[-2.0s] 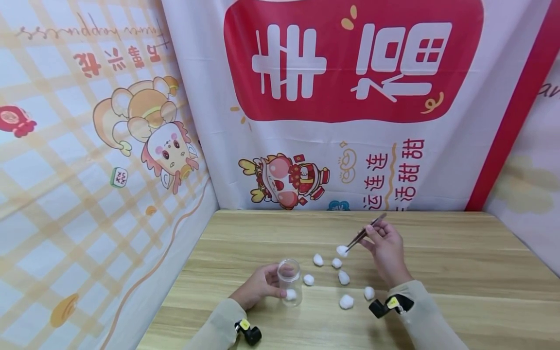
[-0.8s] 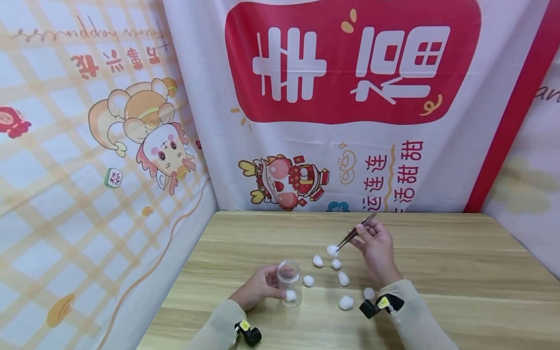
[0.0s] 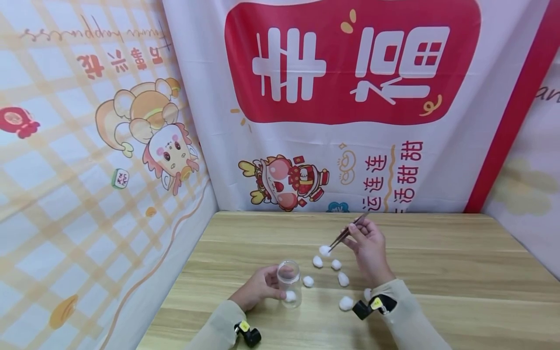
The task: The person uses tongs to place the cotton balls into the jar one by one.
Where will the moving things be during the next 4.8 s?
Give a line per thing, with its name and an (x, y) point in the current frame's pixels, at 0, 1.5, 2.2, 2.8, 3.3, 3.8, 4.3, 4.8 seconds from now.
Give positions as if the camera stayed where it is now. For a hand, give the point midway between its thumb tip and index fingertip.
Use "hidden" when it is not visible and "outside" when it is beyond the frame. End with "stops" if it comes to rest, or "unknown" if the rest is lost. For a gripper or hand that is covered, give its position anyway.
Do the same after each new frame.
metal tongs: (348, 230) (334, 230) (328, 233) (325, 233) (321, 235) (317, 236) (314, 238) (311, 240)
white cotton ball: (325, 251) (311, 250) (305, 254) (301, 255) (298, 257) (294, 260) (293, 263) (289, 266)
right hand: (348, 222) (333, 219) (327, 223) (323, 224) (320, 225) (315, 227) (312, 229) (309, 231)

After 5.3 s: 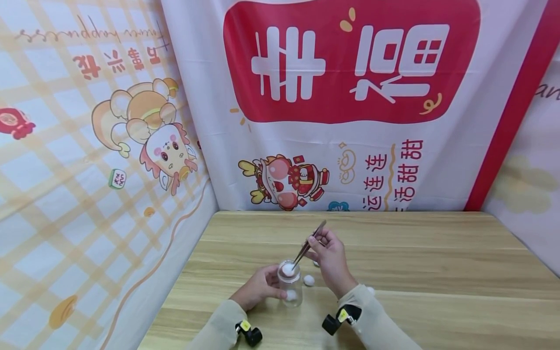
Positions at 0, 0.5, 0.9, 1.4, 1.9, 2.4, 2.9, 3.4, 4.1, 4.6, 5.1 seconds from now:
metal tongs: (309, 244) (308, 245) (307, 246) (308, 246) (308, 245) (308, 245) (312, 244) (316, 242) (320, 240) (330, 241) (341, 244)
white cotton ball: (289, 269) (288, 271) (287, 270) (287, 271) (295, 289) stops
right hand: (307, 234) (305, 236) (305, 236) (305, 236) (306, 235) (307, 235) (311, 233) (314, 231) (318, 229) (327, 230) (338, 233)

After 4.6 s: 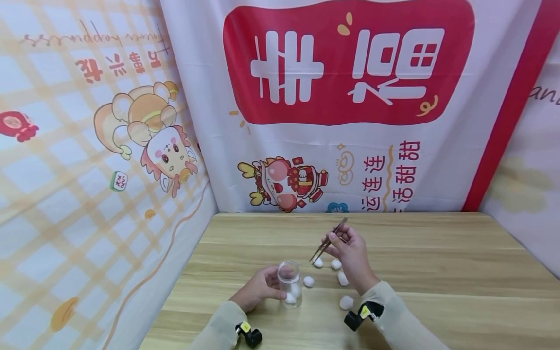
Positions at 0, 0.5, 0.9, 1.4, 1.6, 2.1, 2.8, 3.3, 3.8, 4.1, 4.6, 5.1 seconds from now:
metal tongs: (329, 241) (340, 245) (349, 245) (361, 249) (363, 249) (368, 251) (376, 254) (380, 256) (383, 259) (384, 260) (382, 264) (380, 266)
right hand: (327, 230) (338, 234) (346, 236) (359, 238) (361, 239) (365, 240) (372, 242) (376, 244) (378, 248) (378, 251) (376, 254) (373, 256)

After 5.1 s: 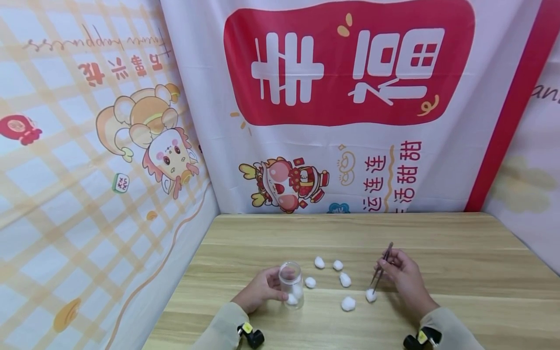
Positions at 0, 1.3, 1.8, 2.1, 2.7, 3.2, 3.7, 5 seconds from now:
metal tongs: (382, 266) (381, 265) (383, 261) (386, 257) (385, 253) (385, 248) (383, 243) (373, 233)
white cotton ball: (371, 296) (371, 295) (371, 289) (372, 285) (370, 280) (369, 274) (365, 268) (355, 259)
right hand: (375, 257) (375, 258) (376, 254) (379, 250) (379, 244) (379, 237) (377, 234) (370, 224)

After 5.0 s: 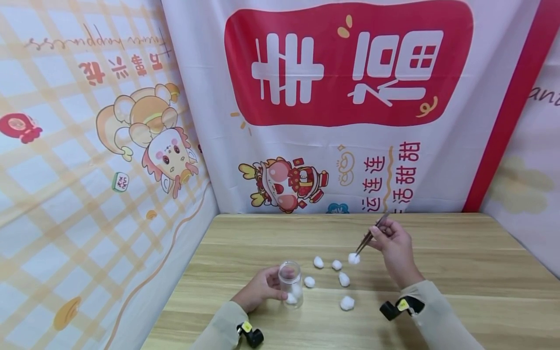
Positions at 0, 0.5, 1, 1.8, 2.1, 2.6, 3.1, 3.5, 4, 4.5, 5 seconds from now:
metal tongs: (372, 233) (367, 232) (361, 231) (351, 231) (348, 230) (341, 232) (335, 233) (330, 233) (325, 235) (319, 235) (313, 239)
white cotton ball: (353, 259) (348, 258) (342, 256) (332, 255) (329, 256) (322, 256) (316, 257) (311, 258) (306, 260) (300, 261) (294, 265)
right hand: (368, 224) (363, 223) (358, 221) (349, 221) (346, 221) (339, 222) (333, 223) (328, 223) (323, 225) (317, 226) (310, 229)

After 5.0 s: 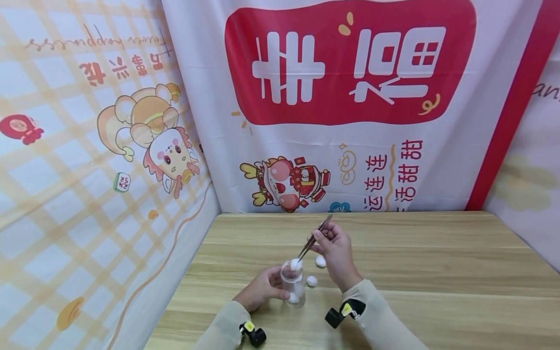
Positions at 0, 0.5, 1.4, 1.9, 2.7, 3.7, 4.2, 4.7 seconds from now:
metal tongs: (315, 238) (313, 241) (308, 244) (307, 247) (318, 244) (340, 242) (356, 247) (368, 251)
white cotton ball: (296, 264) (294, 267) (290, 271) (291, 278) (292, 287) stops
right hand: (312, 229) (309, 231) (306, 235) (305, 236) (317, 232) (338, 232) (354, 237) (365, 240)

